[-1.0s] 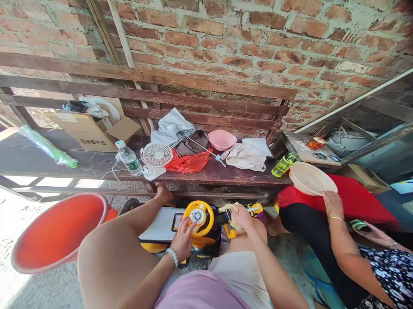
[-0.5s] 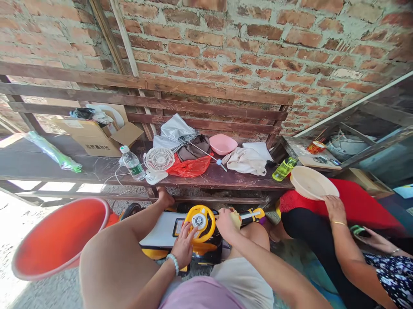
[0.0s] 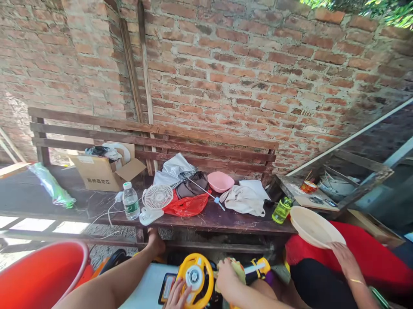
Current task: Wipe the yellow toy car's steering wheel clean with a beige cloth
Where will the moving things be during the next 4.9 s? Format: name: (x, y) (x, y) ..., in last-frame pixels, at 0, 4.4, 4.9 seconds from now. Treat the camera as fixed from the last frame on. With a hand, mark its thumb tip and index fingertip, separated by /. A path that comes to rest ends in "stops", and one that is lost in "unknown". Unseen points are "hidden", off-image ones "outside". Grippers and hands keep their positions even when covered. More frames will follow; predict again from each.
beige cloth: (237, 271) (224, 273) (236, 258)
left hand: (188, 271)/(193, 251) outside/(199, 271) outside/(197, 281)
right hand: (218, 288)/(217, 288) (227, 276)/(224, 267) (234, 258)/(235, 258)

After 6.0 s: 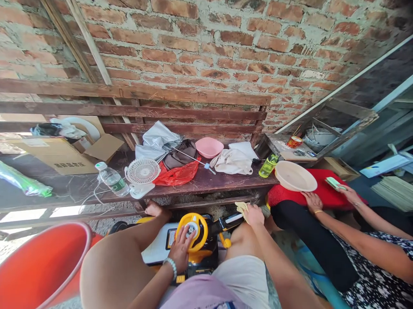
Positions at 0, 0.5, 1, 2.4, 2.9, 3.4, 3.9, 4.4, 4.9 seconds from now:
beige cloth: (243, 209) (228, 215) hidden hidden (216, 218) (217, 218) (218, 218) (223, 212) (239, 206)
right hand: (246, 209)/(246, 208) (232, 221)/(231, 218) unknown

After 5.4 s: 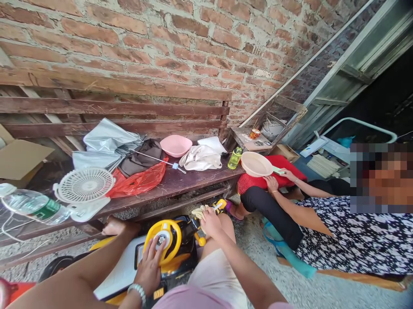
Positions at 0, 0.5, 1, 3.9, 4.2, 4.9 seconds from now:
beige cloth: (200, 212) (204, 209) (213, 206) (219, 216) (213, 218) (217, 204)
right hand: (202, 218)/(200, 214) (204, 213)/(204, 211) (214, 205)/(213, 204) (218, 215)/(218, 208) (210, 225)/(209, 212) (217, 204)/(216, 200)

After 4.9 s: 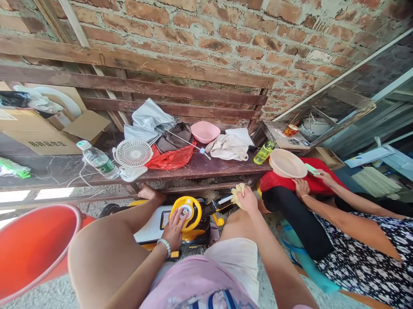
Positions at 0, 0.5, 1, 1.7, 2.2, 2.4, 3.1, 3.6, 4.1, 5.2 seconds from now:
beige cloth: (238, 194) (233, 202) (227, 211) (229, 219) (223, 218) (225, 218) (219, 207) (219, 208) hidden (224, 206)
right hand: (238, 193)/(237, 190) (229, 198)/(229, 199) (221, 200)/(222, 204) (234, 212)/(229, 214) (221, 210)/(219, 205) (224, 211)/(220, 207) (219, 201)/(218, 202) (219, 203)/(218, 206) unknown

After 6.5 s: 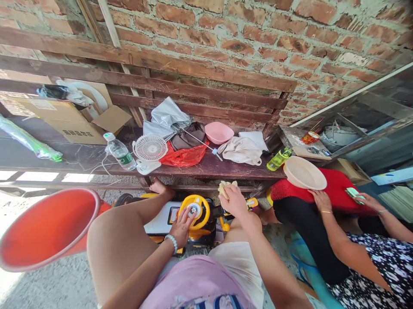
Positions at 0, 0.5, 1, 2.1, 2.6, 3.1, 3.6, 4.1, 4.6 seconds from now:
beige cloth: (225, 190) (218, 200) (225, 196) (226, 198) (245, 198) (235, 201) (188, 201) (201, 202) (198, 214)
left hand: (184, 231)/(195, 214) (186, 232)/(195, 214) (187, 231)/(195, 214) (185, 232)/(194, 214) (184, 232)/(195, 214) (188, 232)/(196, 214) (187, 226)/(186, 209) (190, 225)/(188, 207) (179, 211)/(183, 209)
right hand: (222, 194)/(222, 191) (220, 205)/(220, 201) (225, 198)/(225, 195) (227, 200)/(227, 198) (245, 197)/(247, 196) (233, 195)/(233, 193) (191, 206)/(186, 199) (201, 211)/(203, 206) (198, 219)/(198, 214)

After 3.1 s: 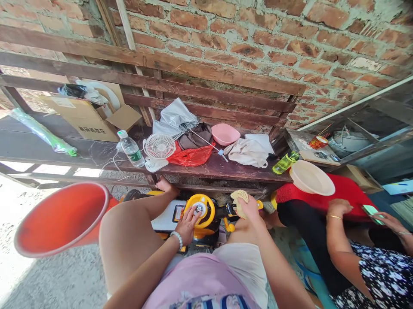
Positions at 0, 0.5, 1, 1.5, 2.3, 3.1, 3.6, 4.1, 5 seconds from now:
beige cloth: (240, 202) (194, 199) (206, 201) (204, 212) (195, 217) (192, 203) (203, 205) (190, 221) (208, 213)
left hand: (193, 230)/(201, 213) (192, 224)/(192, 207) (195, 223)/(194, 206) (185, 209)/(188, 207) unknown
right hand: (239, 196)/(238, 194) (197, 204)/(192, 197) (206, 210)/(208, 205) (203, 217)/(203, 212) (195, 237)/(189, 230) (196, 217)/(189, 208) (199, 220)/(200, 211) (194, 225)/(191, 221) (213, 226)/(208, 224)

